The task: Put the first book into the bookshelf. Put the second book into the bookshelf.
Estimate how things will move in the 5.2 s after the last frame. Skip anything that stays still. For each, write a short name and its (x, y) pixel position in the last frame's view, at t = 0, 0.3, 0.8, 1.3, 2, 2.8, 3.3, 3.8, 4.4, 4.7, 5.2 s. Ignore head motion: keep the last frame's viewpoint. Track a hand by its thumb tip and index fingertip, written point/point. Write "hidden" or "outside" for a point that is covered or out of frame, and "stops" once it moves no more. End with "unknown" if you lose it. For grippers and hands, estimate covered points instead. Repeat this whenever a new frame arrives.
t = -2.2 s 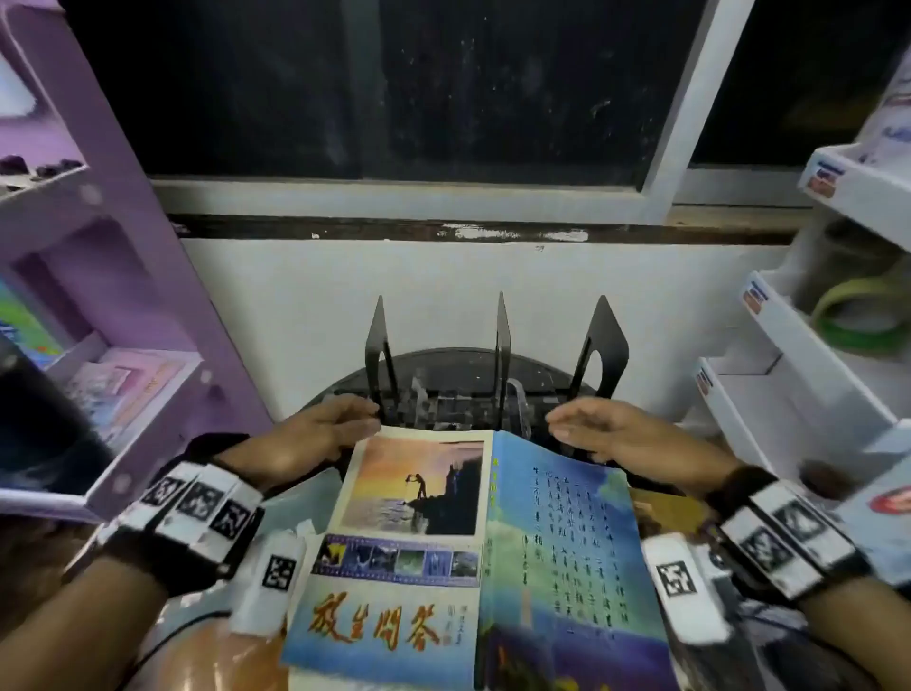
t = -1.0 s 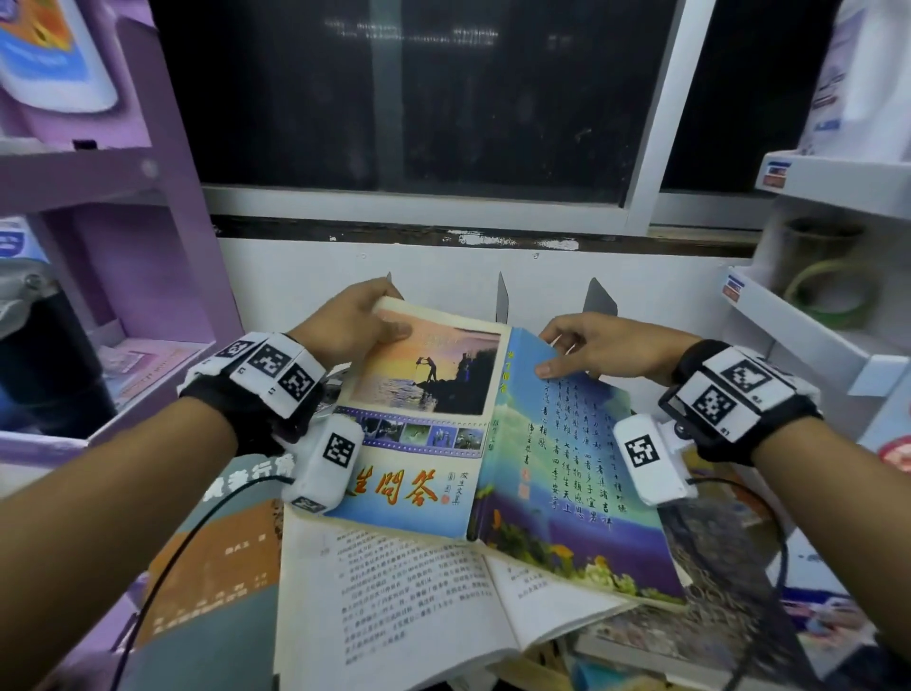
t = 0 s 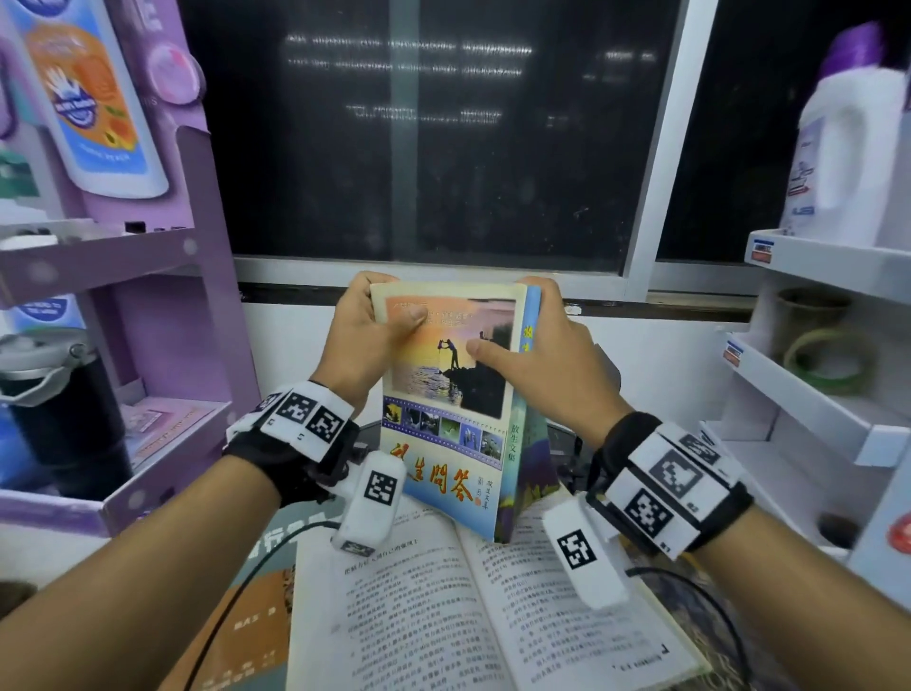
blue paperback with sunset cover: (455, 410) (459, 417) (488, 413) (475, 402) (449, 361) (413, 386) (395, 397) (391, 396) (387, 399) (396, 403) (396, 403)
left hand: (419, 305)/(404, 290) (437, 318)/(438, 301) (458, 310)/(468, 294) (456, 299)/(456, 279) (397, 315)/(398, 308) (392, 356)/(398, 347) (386, 357)/(398, 348) (387, 358)/(399, 347) (384, 367)/(394, 354) (373, 378)/(380, 370) (379, 436)/(378, 440)
right hand: (473, 336)/(514, 294) (471, 356)/(503, 294) (489, 353)/(506, 286) (491, 334)/(487, 303) (476, 296)/(474, 286) (425, 338)/(436, 329) (392, 383)/(405, 342) (388, 408)/(401, 342) (384, 411)/(405, 342) (402, 405)/(417, 359) (496, 465)/(506, 446)

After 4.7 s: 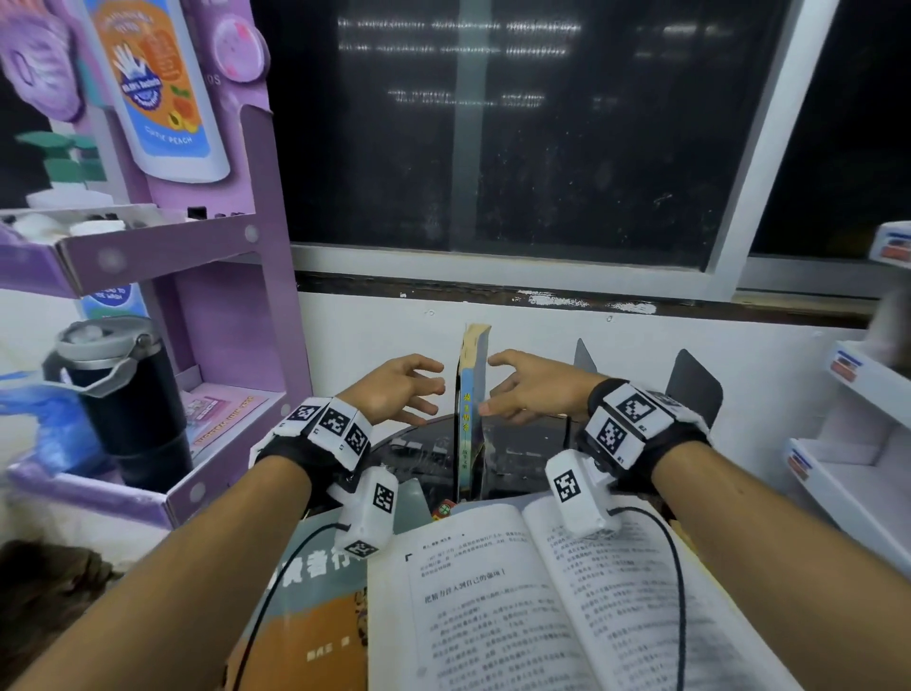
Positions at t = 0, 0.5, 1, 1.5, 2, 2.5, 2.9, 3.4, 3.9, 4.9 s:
pale yellow paperback: (548, 598) (548, 598) (558, 602) (562, 578) (574, 513) (561, 443) (559, 443) (565, 430) (540, 427) (523, 412)
left hand: (442, 381)/(447, 371) (454, 448)/(452, 452) (453, 548)/(457, 526) (469, 502)/(482, 487) (490, 423)/(513, 413) (500, 361)/(505, 342) (466, 387)/(457, 353) (515, 326)/(530, 318) (574, 328)/(596, 323) (514, 358)/(539, 324)
right hand: (476, 412)/(487, 361) (589, 490)/(591, 465) (613, 533)/(614, 508) (644, 506)/(649, 468) (693, 434)/(696, 395) (687, 379)/(714, 341) (706, 364)/(707, 342) (672, 339)/(663, 316) (602, 377)/(615, 331) (576, 370)/(623, 324)

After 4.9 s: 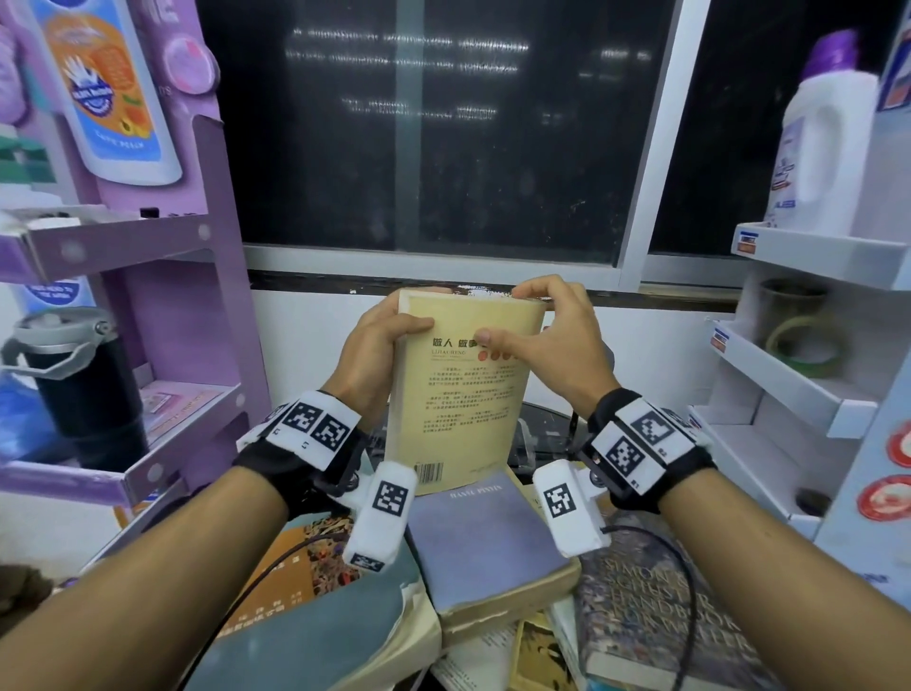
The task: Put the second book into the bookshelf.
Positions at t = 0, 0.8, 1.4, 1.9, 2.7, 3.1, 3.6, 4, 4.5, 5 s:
pale yellow paperback: (458, 388) (478, 393) (481, 363) (451, 356) (423, 384) (417, 384) (414, 383) (413, 382) (413, 384) (407, 377)
left hand: (429, 322)/(448, 296) (448, 302)/(456, 292) (422, 297)/(426, 286) (410, 329)/(413, 320) (405, 330)/(407, 321) (407, 331)/(410, 321) (405, 333)/(408, 322) (406, 332)/(408, 323) (402, 338)/(403, 331) (342, 375)/(342, 371)
right hand: (478, 331)/(514, 296) (502, 352)/(489, 313) (506, 315)/(504, 291) (466, 317)/(469, 297) (411, 360)/(428, 327) (404, 396)/(423, 336) (405, 397)/(418, 335) (403, 394)/(420, 332) (402, 386)/(420, 346) (369, 405)/(408, 397)

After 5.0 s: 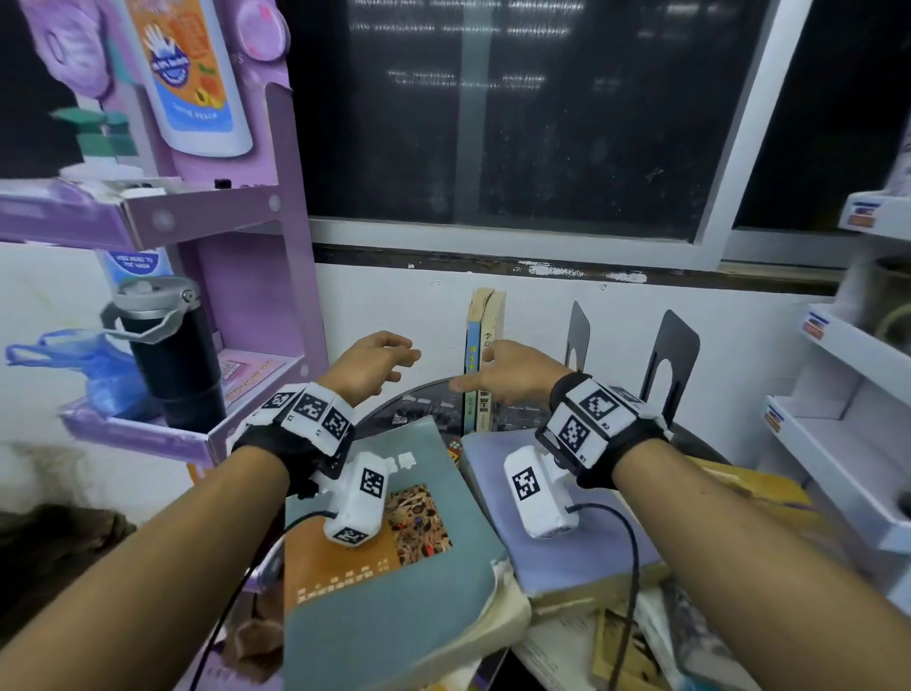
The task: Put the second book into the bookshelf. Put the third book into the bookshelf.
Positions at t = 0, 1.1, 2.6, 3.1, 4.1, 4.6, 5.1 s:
thick grey-green book with orange band: (396, 556) (405, 539) (398, 418) (448, 347) (539, 379) (529, 382) (534, 386)
left hand: (417, 349)/(415, 345) (347, 470)/(320, 481) (341, 324)/(335, 309) (409, 237)/(392, 216) (543, 277)/(516, 249) (533, 275)/(527, 268) (515, 243)/(552, 257)
right hand: (446, 380)/(480, 374) (404, 481)/(444, 456) (421, 348)/(440, 308) (487, 275)/(514, 223) (582, 303)/(624, 252) (572, 312)/(589, 269) (516, 332)/(561, 262)

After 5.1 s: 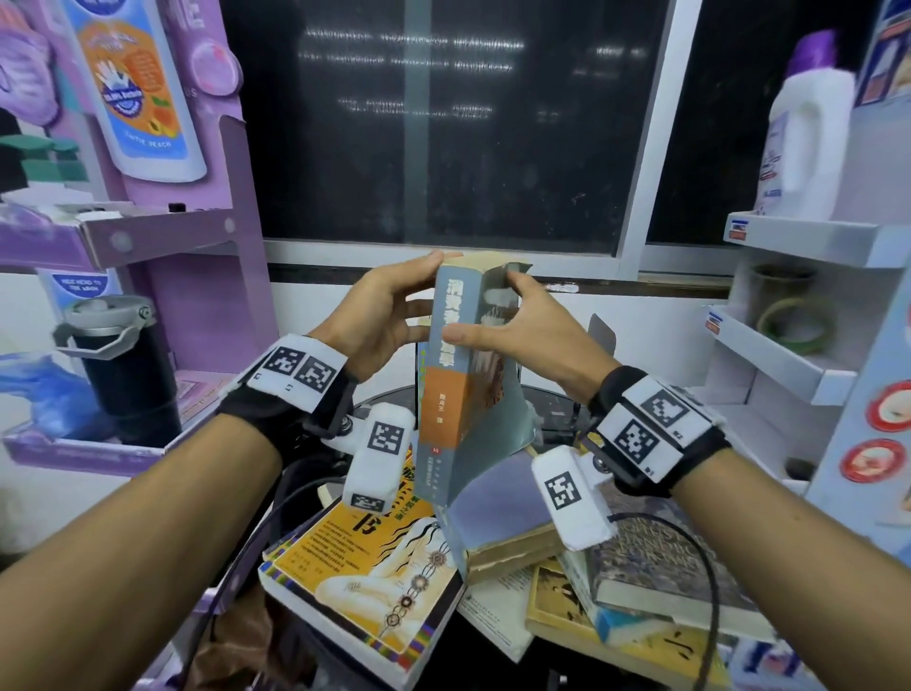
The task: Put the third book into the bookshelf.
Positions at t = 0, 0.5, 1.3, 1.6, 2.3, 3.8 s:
blue paperback with sunset cover: (429, 362) (429, 362) (429, 362) (429, 362) (429, 362) (430, 386)
pale yellow paperback: (432, 347) (432, 347) (432, 347) (432, 347) (432, 347) (460, 373)
thick grey-green book with orange band: (470, 378) (488, 387) (505, 382) (514, 372) (546, 352) (575, 351)
left hand: (440, 254)/(472, 265) (453, 283)/(460, 267) (479, 295)/(482, 278) (490, 290)/(478, 269) (473, 306)/(472, 285) (478, 328)/(478, 322)
right hand: (442, 325)/(483, 270) (467, 334)/(481, 288) (503, 313)/(519, 283) (520, 296)/(532, 272) (554, 277)/(569, 261) (577, 272)/(594, 256)

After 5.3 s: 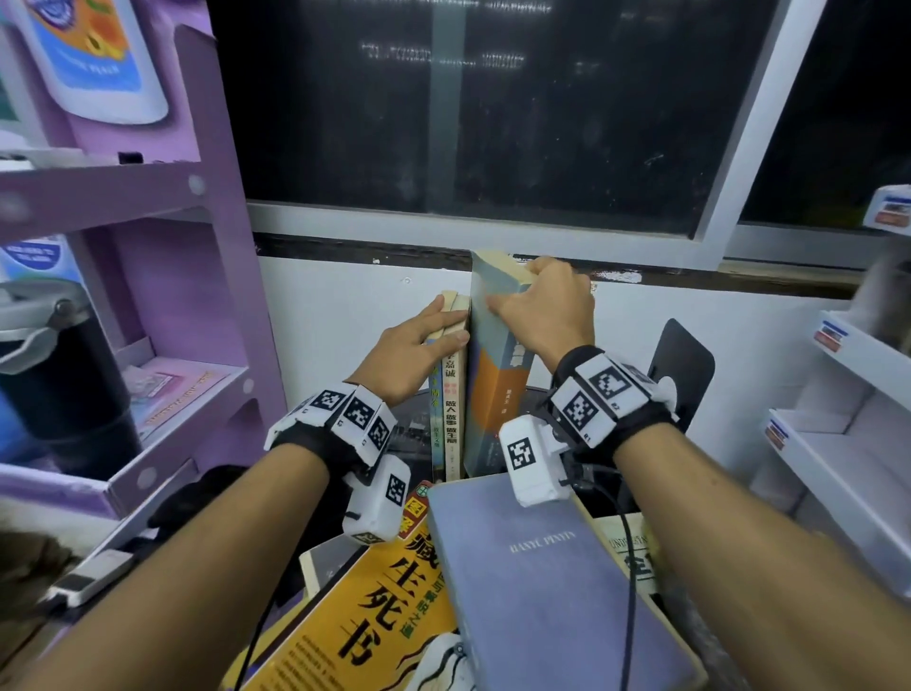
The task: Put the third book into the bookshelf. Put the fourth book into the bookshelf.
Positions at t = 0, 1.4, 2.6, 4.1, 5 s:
blue paperback with sunset cover: (436, 399) (445, 418) stops
pale yellow paperback: (454, 392) (463, 415) stops
thick grey-green book with orange band: (495, 368) (475, 387) (513, 425) stops
thick lavender book: (555, 587) (555, 587) (555, 587) (538, 579) (496, 484)
left hand: (463, 332)/(468, 307) (452, 331)/(455, 305) (457, 336)/(447, 309) (490, 530)/(463, 514) (448, 447)/(421, 350)
right hand: (494, 293)/(513, 289) (453, 408)/(476, 339) (464, 396)/(491, 340) (542, 576)/(576, 535) (511, 487)/(581, 421)

